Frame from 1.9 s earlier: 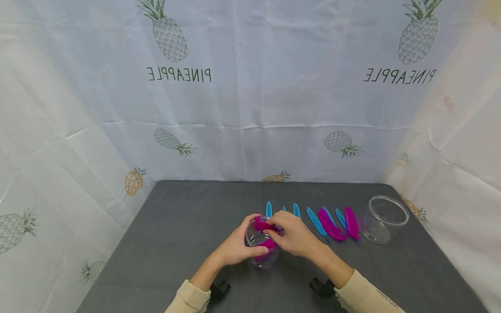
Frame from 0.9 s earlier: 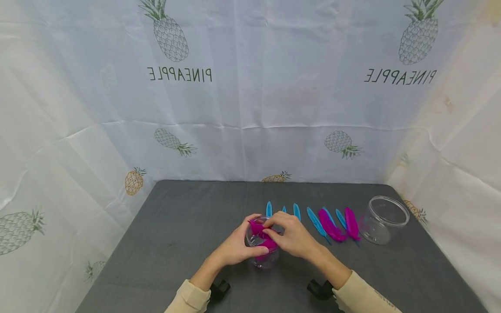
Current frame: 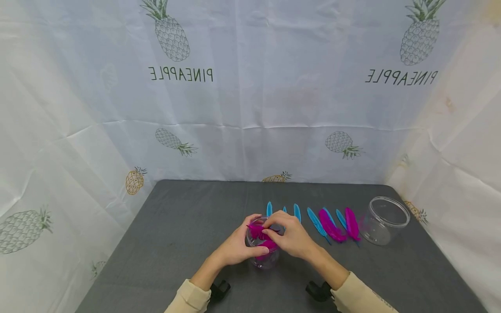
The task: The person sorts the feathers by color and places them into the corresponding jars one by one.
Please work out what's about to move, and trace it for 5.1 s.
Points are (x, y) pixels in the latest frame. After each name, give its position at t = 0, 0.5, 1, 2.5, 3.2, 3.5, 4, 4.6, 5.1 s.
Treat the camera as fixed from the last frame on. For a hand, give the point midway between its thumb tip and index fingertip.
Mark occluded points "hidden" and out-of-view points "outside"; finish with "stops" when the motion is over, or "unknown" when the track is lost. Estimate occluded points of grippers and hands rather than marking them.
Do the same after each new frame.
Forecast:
magenta feather: (257, 230) (263, 243) hidden hidden hidden hidden hidden hidden hidden
right hand: (263, 234) (267, 232) (277, 230) (326, 228) (336, 234) (338, 239) (339, 239) (337, 236) (332, 232)

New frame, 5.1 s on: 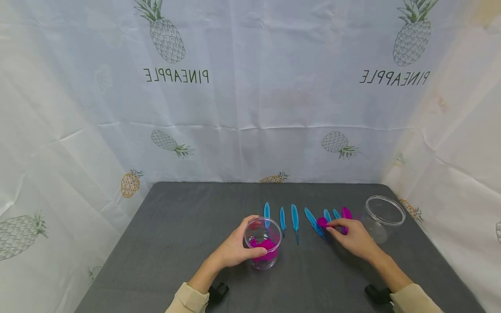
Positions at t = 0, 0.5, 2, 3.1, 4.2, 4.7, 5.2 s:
magenta feather: (323, 223) (321, 221) (289, 212) (270, 228) (265, 247) hidden hidden
right hand: (329, 232) (326, 222) (293, 207) (269, 230) (279, 234) (297, 236) (317, 239)

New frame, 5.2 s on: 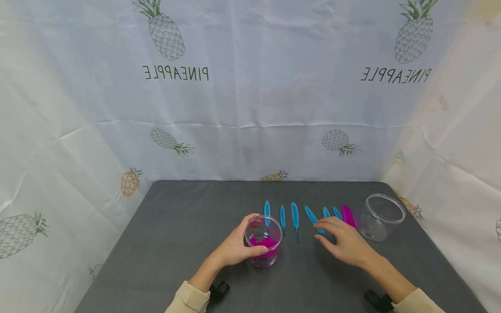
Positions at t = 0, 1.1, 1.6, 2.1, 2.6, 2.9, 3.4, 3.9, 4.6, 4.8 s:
magenta feather: (348, 217) (348, 217) (349, 220) (349, 220) (349, 221) (348, 222) (349, 222) (344, 227) (333, 220) (328, 218)
right hand: (317, 237) (347, 235) (350, 237) (351, 239) (345, 239) (345, 239) (343, 237) (346, 229) (338, 216) (333, 212)

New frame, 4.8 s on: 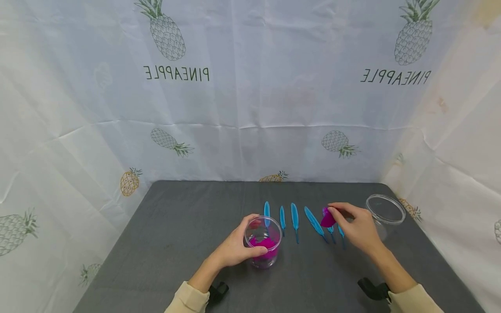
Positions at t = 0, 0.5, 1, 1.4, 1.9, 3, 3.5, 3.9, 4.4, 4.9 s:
magenta feather: (328, 218) (314, 212) (297, 211) (282, 216) (272, 227) (266, 245) hidden hidden hidden hidden
right hand: (332, 213) (322, 205) (304, 205) (286, 213) (272, 225) (273, 223) (278, 220) (287, 221) (313, 218) (339, 213)

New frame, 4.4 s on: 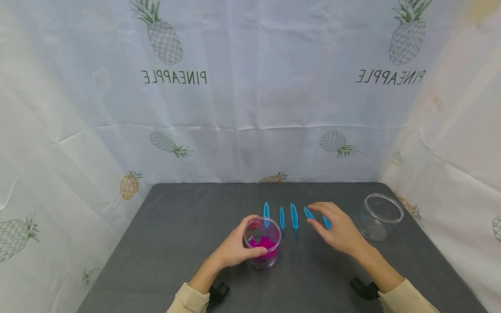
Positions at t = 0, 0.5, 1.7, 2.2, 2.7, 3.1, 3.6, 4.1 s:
clear jar with magenta feathers: (262, 243) (262, 243) (252, 234) (245, 229) (235, 222) (230, 220) (222, 214) (215, 208)
left hand: (262, 235) (261, 235) (250, 226) (242, 220) (232, 214) (227, 210) (217, 204) (209, 198)
right hand: (311, 218) (337, 212) (388, 202) (392, 205) stops

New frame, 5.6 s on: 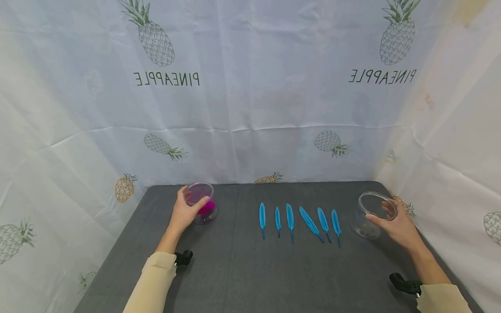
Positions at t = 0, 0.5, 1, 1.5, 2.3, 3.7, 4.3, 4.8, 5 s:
empty clear jar: (373, 216) (374, 216) (373, 219) (372, 221) (371, 223) (371, 223) (371, 224) (370, 224) (365, 224)
left hand: (193, 192) (189, 190) (195, 191) (217, 198) (254, 211) (267, 227) (267, 227) (267, 224) (267, 223)
right hand: (385, 208) (385, 209) (385, 210) (384, 213) (383, 215) (383, 216) (383, 217) (381, 216) (376, 217)

